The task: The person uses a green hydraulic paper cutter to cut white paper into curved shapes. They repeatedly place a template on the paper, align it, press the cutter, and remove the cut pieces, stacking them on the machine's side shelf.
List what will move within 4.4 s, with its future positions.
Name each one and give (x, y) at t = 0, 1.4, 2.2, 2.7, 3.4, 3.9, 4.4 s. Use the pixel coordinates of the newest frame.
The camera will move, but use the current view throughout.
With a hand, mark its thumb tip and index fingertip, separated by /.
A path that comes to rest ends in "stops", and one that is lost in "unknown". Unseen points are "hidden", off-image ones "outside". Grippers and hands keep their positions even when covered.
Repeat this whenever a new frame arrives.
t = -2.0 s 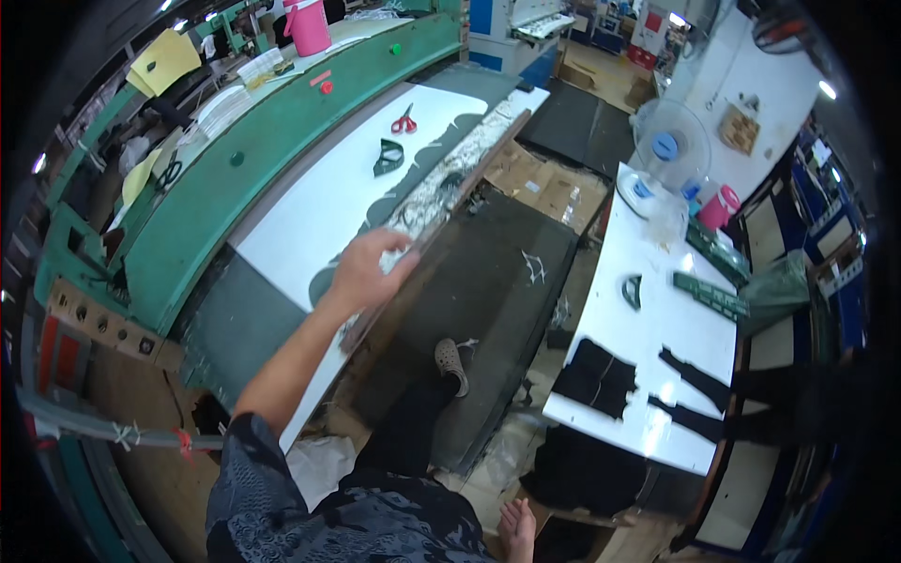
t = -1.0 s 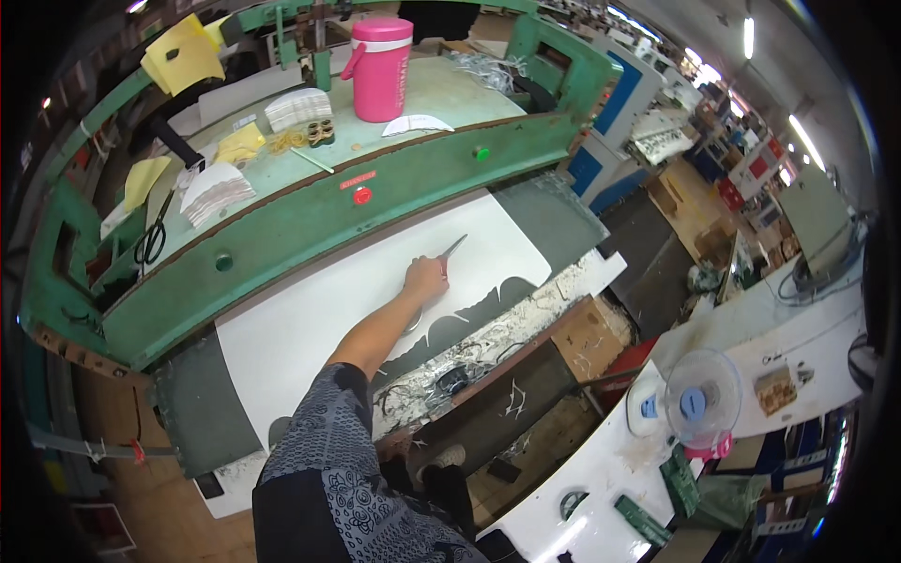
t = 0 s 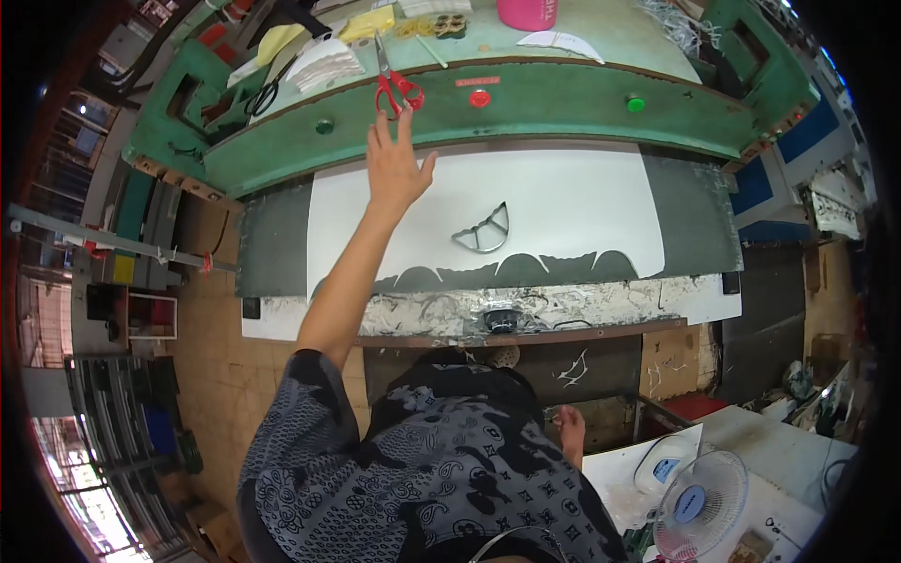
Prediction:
red-handled scissors: (394, 84) (382, 21) (383, 57) stops
curved green metal cutting die: (484, 232) (484, 232) (490, 226) (326, 254) (335, 259) (334, 250) (341, 256)
large white sheet: (486, 204) (486, 204) (486, 204) (486, 204) (461, 227) (447, 212) (443, 210)
left hand: (431, 155)/(408, 108) (390, 36)/(368, 35) (327, 265)/(313, 248) (331, 279)/(314, 252) (329, 283)/(313, 268) (335, 274)/(314, 251) (337, 276)/(326, 255)
right hand: (563, 407)/(560, 407) (545, 405)/(547, 403) (464, 233)/(504, 228) (364, 270)/(373, 233) (468, 271)/(523, 246) (445, 256)/(481, 218) (391, 268)/(411, 227)

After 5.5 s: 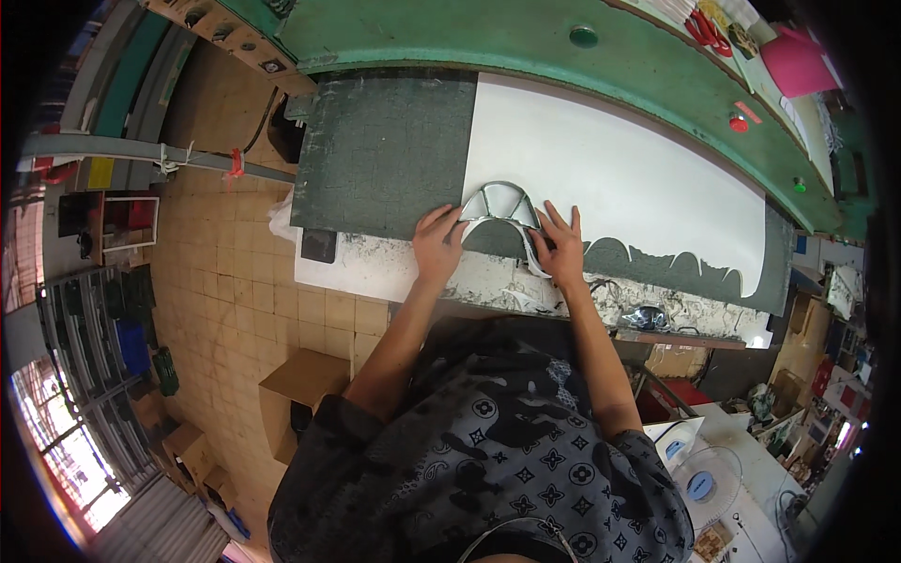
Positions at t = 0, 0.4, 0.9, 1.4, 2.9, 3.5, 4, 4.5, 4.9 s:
curved green metal cutting die: (498, 205) (500, 206) (498, 206) (500, 206) hidden hidden (491, 190) (518, 212) (533, 217)
sliding press table with dark cutting mat: (556, 256) (556, 256) (556, 256) (556, 256) (589, 230) (582, 224) (572, 224) (562, 258) (562, 258)
left hand: (464, 222)/(459, 208) (463, 223)/(457, 210) (463, 222)/(459, 209) (463, 222)/(459, 211) (551, 237)/(539, 204) (465, 299)/(463, 284) (462, 304)/(460, 289) (510, 225)/(525, 191) (550, 223)/(521, 192)
right hand: (532, 232)/(535, 211) (532, 233)/(536, 214) (534, 234)/(540, 215) (533, 234)/(539, 214) (523, 315)/(529, 300) (525, 307)/(536, 295) (523, 315)/(535, 300) (567, 215)/(588, 187) (581, 222)/(601, 195)

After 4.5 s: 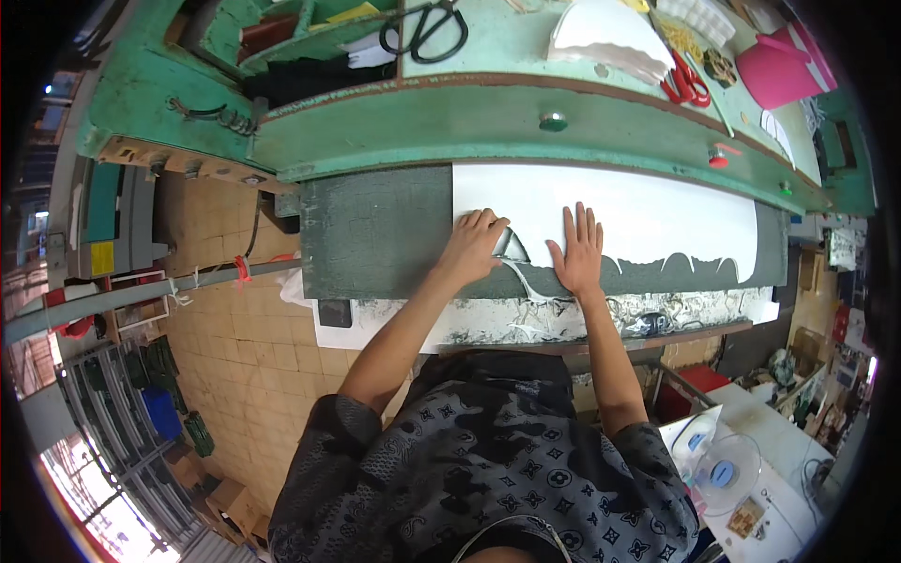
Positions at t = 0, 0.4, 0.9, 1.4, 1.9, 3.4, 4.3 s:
curved green metal cutting die: (504, 245) (518, 247) (554, 244) (554, 250) (551, 246) hidden (551, 232)
sliding press table with dark cutting mat: (552, 281) (552, 281) (552, 281) (552, 281) (552, 281) (591, 262) (602, 279)
left hand: (499, 259)/(508, 224) (536, 249)/(503, 226) (542, 254)/(533, 207) (544, 270)/(520, 225) (543, 264)/(516, 218) (515, 333)/(504, 318) (499, 273)/(470, 257)
right hand: (553, 238)/(567, 207) (567, 243)/(582, 213) (552, 266)/(575, 232) (556, 270)/(574, 252) (552, 265)/(573, 241) (553, 334)/(560, 317) (538, 321)/(551, 292)

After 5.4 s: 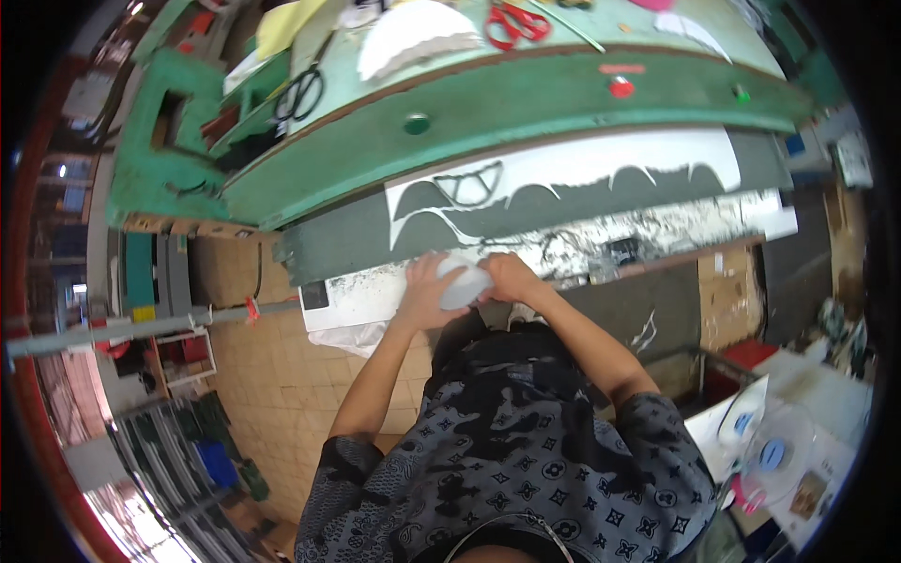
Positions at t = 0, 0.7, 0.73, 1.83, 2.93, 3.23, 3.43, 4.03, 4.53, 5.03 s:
curved white cut piece: (462, 281) (458, 243) (457, 241) (437, 307) (416, 17) (408, 16) hidden hidden hidden hidden
left hand: (465, 313)/(463, 270) (452, 250)/(448, 230) (451, 247)/(450, 229) (429, 319)/(429, 279) (415, 61)/outside (405, 56)/outside (403, 65)/outside (388, 75)/(343, 4) (406, 56)/outside (402, 81)/outside
right hand: (484, 297)/(480, 269) (463, 234)/(463, 232) (464, 235)/(470, 226) (430, 329)/(442, 284) (447, 53)/outside (436, 46)/outside (441, 38)/outside (525, 41)/outside (447, 51)/(426, 2) (466, 60)/outside

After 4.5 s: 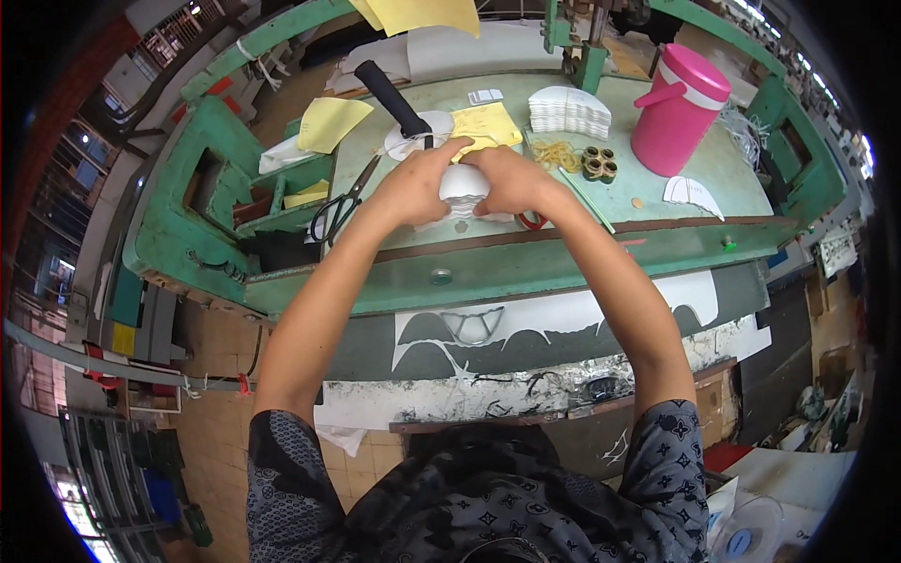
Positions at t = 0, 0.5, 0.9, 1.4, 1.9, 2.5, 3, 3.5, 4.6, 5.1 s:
curved green metal cutting die: (472, 327) (472, 327) (472, 327) (472, 327) (472, 327) (472, 327) (476, 328) (519, 355) (537, 356) (533, 362)
sliding press table with dark cutting mat: (535, 366) (535, 366) (535, 366) (535, 366) (528, 355) (515, 367) (525, 365) stops
stack of curved white pieces: (463, 190) (458, 192) (458, 192) (463, 188) (465, 143) stops
left hand: (445, 213)/(469, 138) (437, 233)/(437, 148) (436, 238)/(434, 150) (445, 213)/(439, 133) (447, 405)/(439, 391) (448, 414)/(440, 414) (448, 328)/(447, 303) (515, 380)/(507, 353) (491, 369)/(493, 370) (516, 368)/(523, 356)
right hand: (480, 215)/(469, 158) (494, 224)/(482, 159) (483, 226)/(485, 146) (484, 208)/(486, 135) (521, 397)/(529, 378) (506, 430)/(512, 407) (488, 353)/(484, 318) (541, 369)/(535, 378) (527, 367)/(519, 361) (529, 372)/(526, 373)

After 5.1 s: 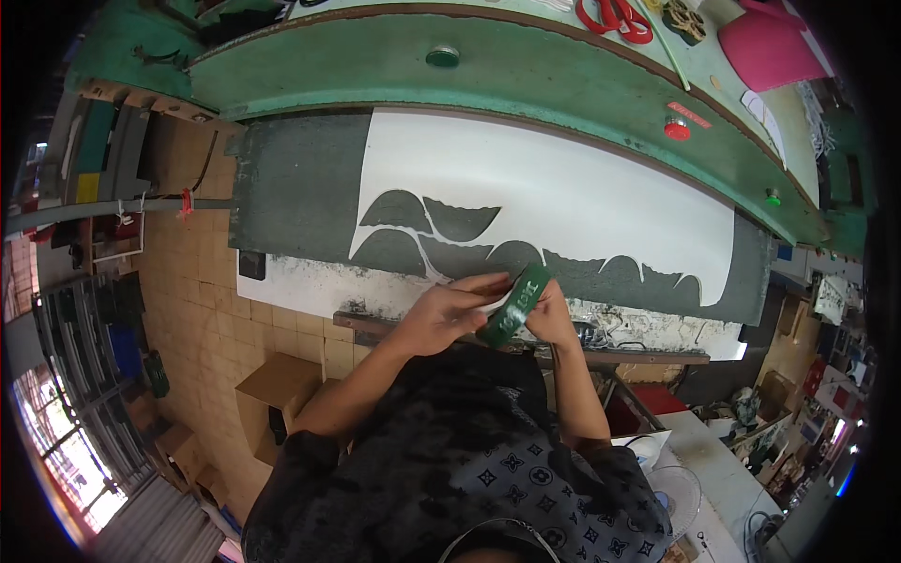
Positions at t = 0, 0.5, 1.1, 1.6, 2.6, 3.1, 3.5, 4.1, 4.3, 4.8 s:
curved green metal cutting die: (514, 305) (539, 245) (533, 215) (526, 224) (519, 249) (519, 249) (519, 249) (519, 249) (503, 222) (522, 304)
sliding press table with dark cutting mat: (500, 265) (500, 265) (500, 265) (500, 265) (519, 258) (524, 255) (524, 255) (510, 255) (515, 264) (515, 264)
curved white cut piece: (496, 300) (337, 184) (322, 195) stops
left hand: (489, 317)/(504, 294) (356, 190)/(334, 174) (509, 230)/(504, 194) (503, 242)/(490, 218) (445, 189)/(413, 168) (444, 289)/(431, 282) (445, 325)/(435, 309) (445, 322)/(430, 299) (487, 267)/(448, 210) (494, 280)/(485, 255)
right hand: (505, 303)/(500, 303) (529, 250)/(534, 237) (538, 238)/(556, 206) (545, 250)/(555, 217) (495, 337)/(499, 315) (482, 345)/(491, 319) (493, 333)/(502, 316) (494, 331)/(500, 317) (509, 234)/(521, 199) (523, 314)/(526, 288)

